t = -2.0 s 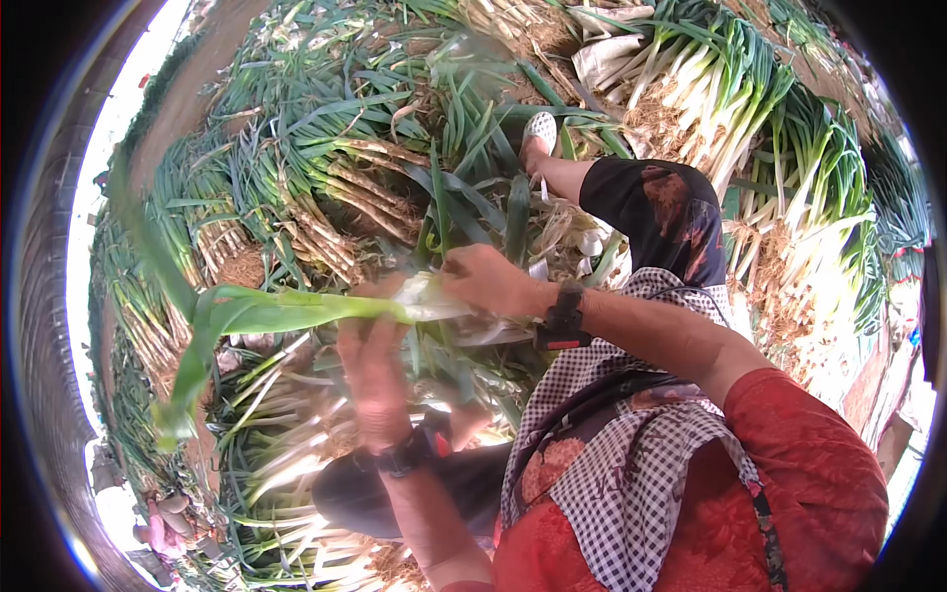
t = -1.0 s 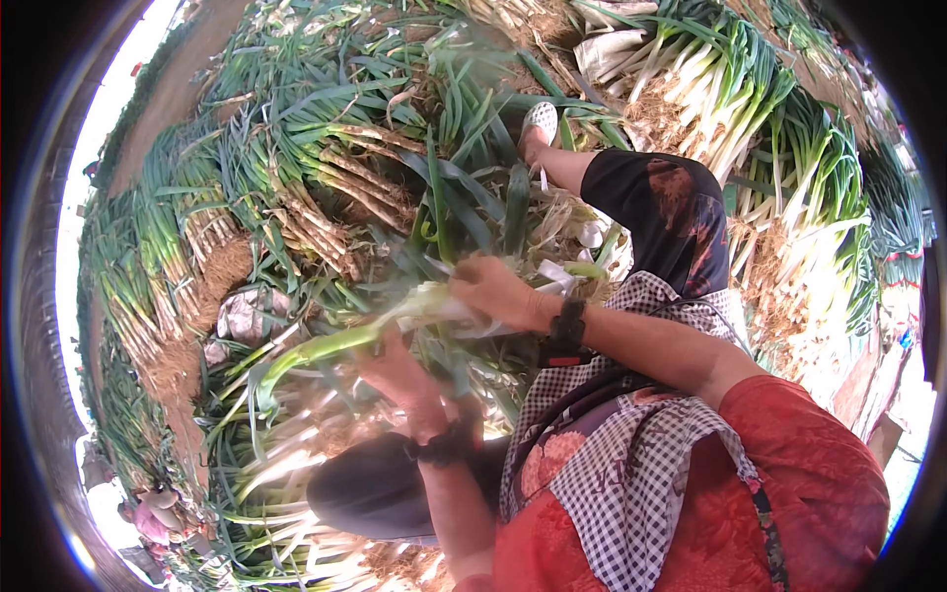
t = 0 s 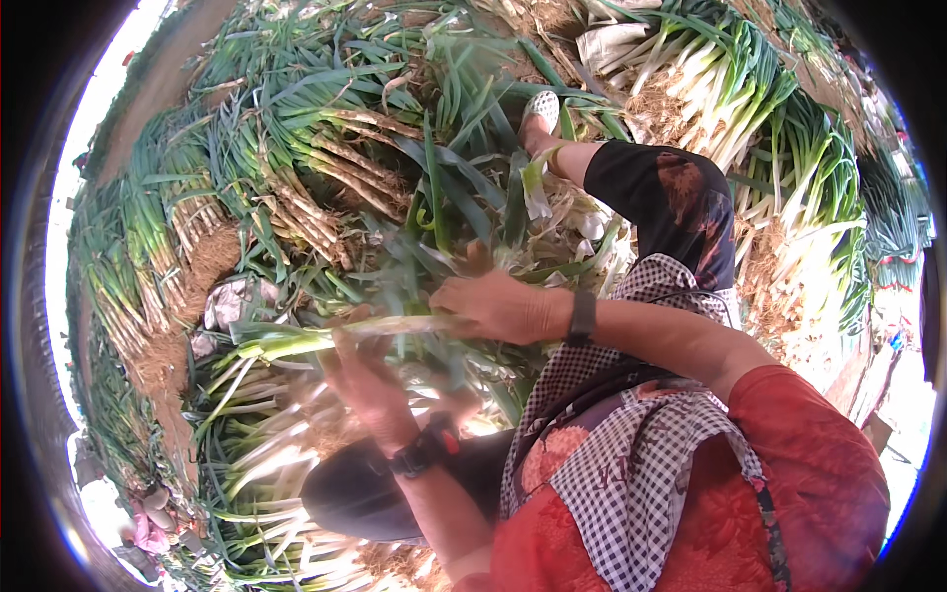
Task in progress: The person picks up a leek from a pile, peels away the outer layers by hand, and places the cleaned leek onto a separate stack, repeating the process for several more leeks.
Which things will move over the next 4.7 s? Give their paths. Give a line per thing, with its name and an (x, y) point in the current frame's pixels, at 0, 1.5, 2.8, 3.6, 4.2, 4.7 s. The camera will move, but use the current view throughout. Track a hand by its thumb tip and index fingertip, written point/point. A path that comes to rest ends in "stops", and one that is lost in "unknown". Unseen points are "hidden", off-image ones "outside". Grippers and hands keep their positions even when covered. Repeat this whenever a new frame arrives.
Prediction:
leek with curved green top: (388, 326) (314, 348) (308, 348) (304, 335) (354, 283) (411, 235)
left hand: (336, 330)/(335, 317) (240, 367)/(224, 342) (249, 360)/(243, 364) (273, 333)/(254, 338) (300, 293)/(310, 281) (365, 287)/(383, 282)
right hand: (451, 328)/(444, 304) (525, 282)/(521, 272) (390, 328)/(375, 309) (480, 247)/(460, 221) (410, 279)/(391, 265) (484, 231)/(466, 214)

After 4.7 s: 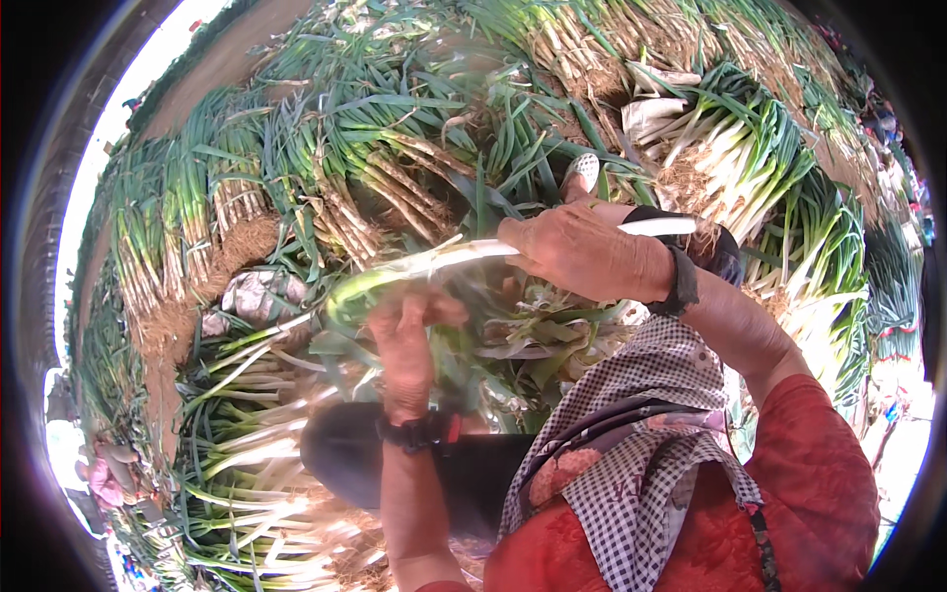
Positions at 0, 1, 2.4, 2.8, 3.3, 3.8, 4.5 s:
leek with curved green top: (473, 250) (559, 237) (588, 242) (630, 230) (633, 248) (645, 248) (910, 247)
left hand: (422, 288)/(437, 288) (495, 302)/(485, 300) (496, 294)/(508, 292) (406, 311)/(401, 309) (612, 278)/(608, 240) (431, 264)/(416, 276) (406, 332)/(402, 325)
right hand: (536, 258)/(524, 241) (586, 229)/(598, 211) (635, 235)/(634, 217) (674, 221)/(666, 201) (664, 245)/(657, 227) (682, 248)/(681, 231) (877, 250)/(882, 253)

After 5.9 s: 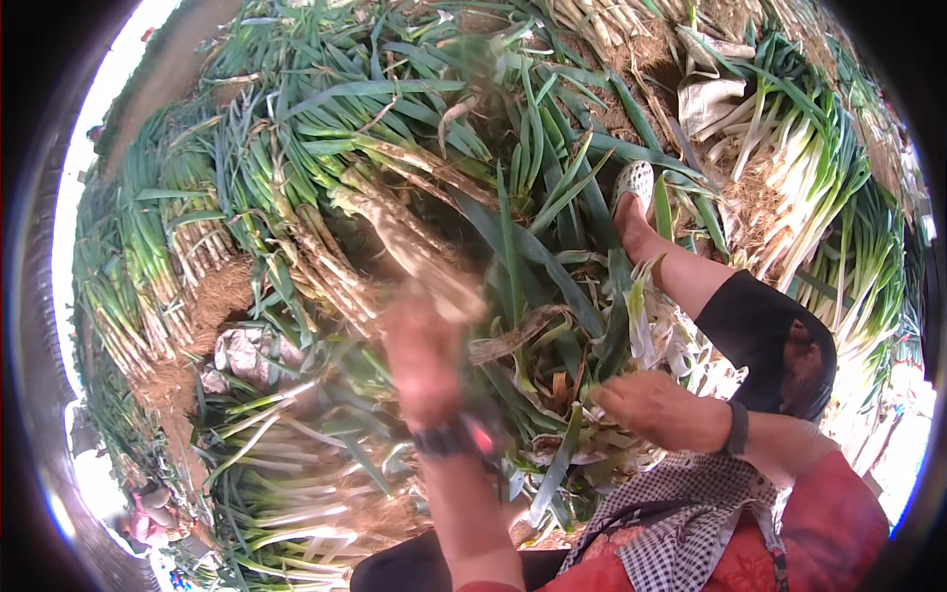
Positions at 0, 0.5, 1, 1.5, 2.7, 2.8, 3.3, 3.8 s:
leek with short green top: (414, 252) (519, 351) (419, 490) (405, 504) (512, 578) (515, 581) (516, 572) (499, 568)
left hand: (439, 301)/(430, 290) (607, 431)/(614, 434) (339, 504)/(332, 458) (411, 544)/(424, 515) outside/(463, 582) outside/(455, 580) outside/(461, 577) outside/(464, 555)
right hand: (615, 425)/(601, 403) (579, 412)/(578, 406) (594, 517)/(581, 496) (578, 555)/(575, 529) (527, 561)/(520, 547) (529, 572)/(519, 553) (527, 556)/(521, 536) (546, 549)/(538, 546)

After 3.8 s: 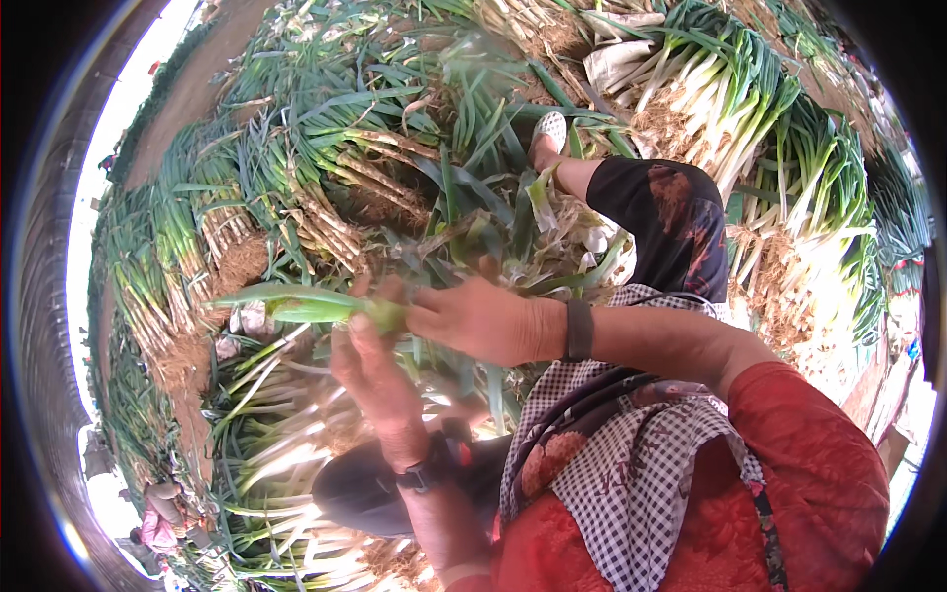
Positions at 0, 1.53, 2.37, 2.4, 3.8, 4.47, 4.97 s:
leek with short green top: (385, 314) (404, 318) (408, 310) (408, 309) (299, 337) (280, 343) (290, 357)
left hand: (355, 315)/(356, 285) (411, 330)/(406, 306) (431, 321)/(425, 305) (431, 320)/(425, 304) (286, 336)/(292, 319) (229, 346)/(241, 323) (218, 371)/(229, 342)
right hand: (441, 337)/(427, 318) (521, 309)/(519, 305) (489, 332)/(482, 322) (497, 334)/(492, 325) (527, 360)/(529, 356) (453, 362)/(446, 354) (466, 336)/(441, 307)

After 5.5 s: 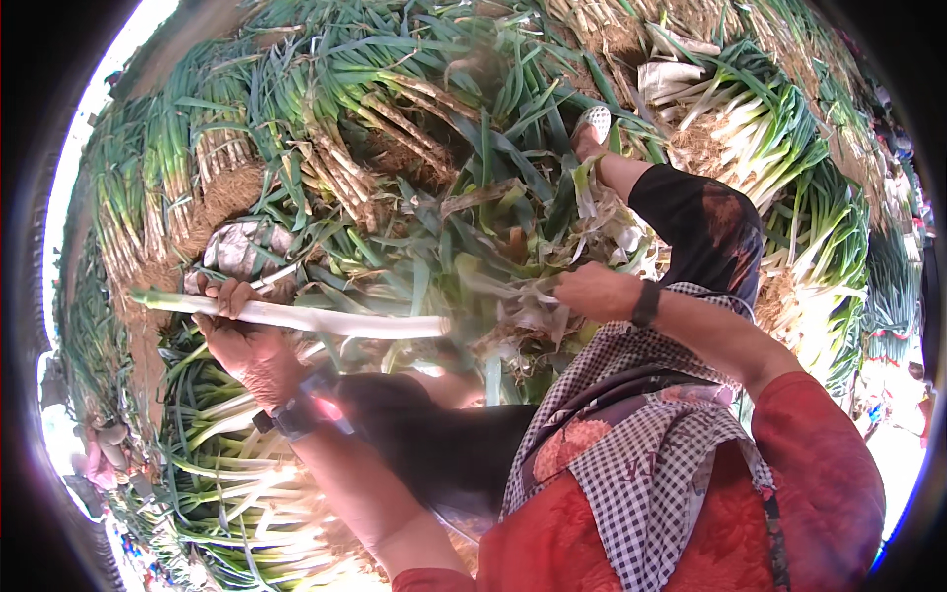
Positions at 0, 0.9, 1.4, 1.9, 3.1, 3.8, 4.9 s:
leek with short green top: (289, 317) (900, 355) hidden hidden hidden hidden hidden
leek with long green leaves: (397, 80) (397, 80) (397, 80) (396, 80) (455, 197) (418, 155) (452, 191)
left hand: (194, 298)/(205, 293) (448, 209)/(456, 202) (339, 196)/(353, 196) (348, 241)/(365, 249) (440, 217)/(456, 224) (407, 159)/(396, 142) (462, 219)/(457, 183)
right hand: (551, 305)/(550, 301) (895, 336)/(896, 339) (615, 120)/(610, 112) (477, 119)/(477, 114) (605, 314)/(613, 312) (546, 235)/(535, 196) (518, 251)/(517, 207)

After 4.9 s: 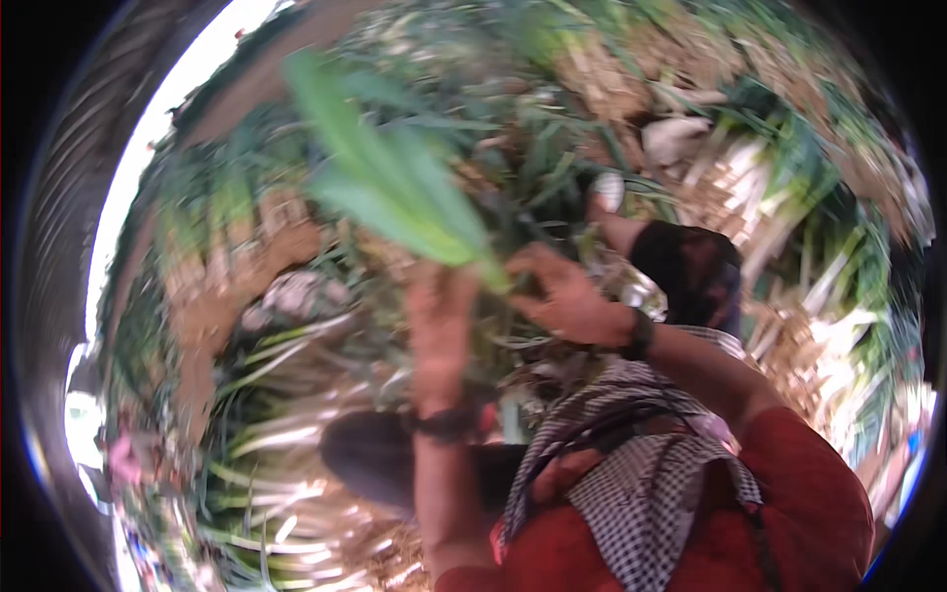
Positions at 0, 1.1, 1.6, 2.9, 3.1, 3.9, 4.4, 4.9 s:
leek with long green leaves: (471, 255) (512, 246) (500, 251) (517, 262) (510, 260) (516, 246) (521, 233) (492, 273)
left hand: (471, 274)/(470, 248) (499, 244)/(489, 228) (477, 245)/(468, 229) (497, 266)/(502, 238) (493, 264)/(501, 238) (562, 331)/(559, 321) (559, 313)/(555, 308) (494, 273)/(495, 255)
right hand: (518, 300)/(516, 267) (539, 298)/(544, 279) (548, 315)/(547, 299) (549, 296)/(551, 284) (584, 314)/(584, 313) (566, 333)/(558, 324) (577, 340)/(568, 334) (558, 349)/(558, 340)

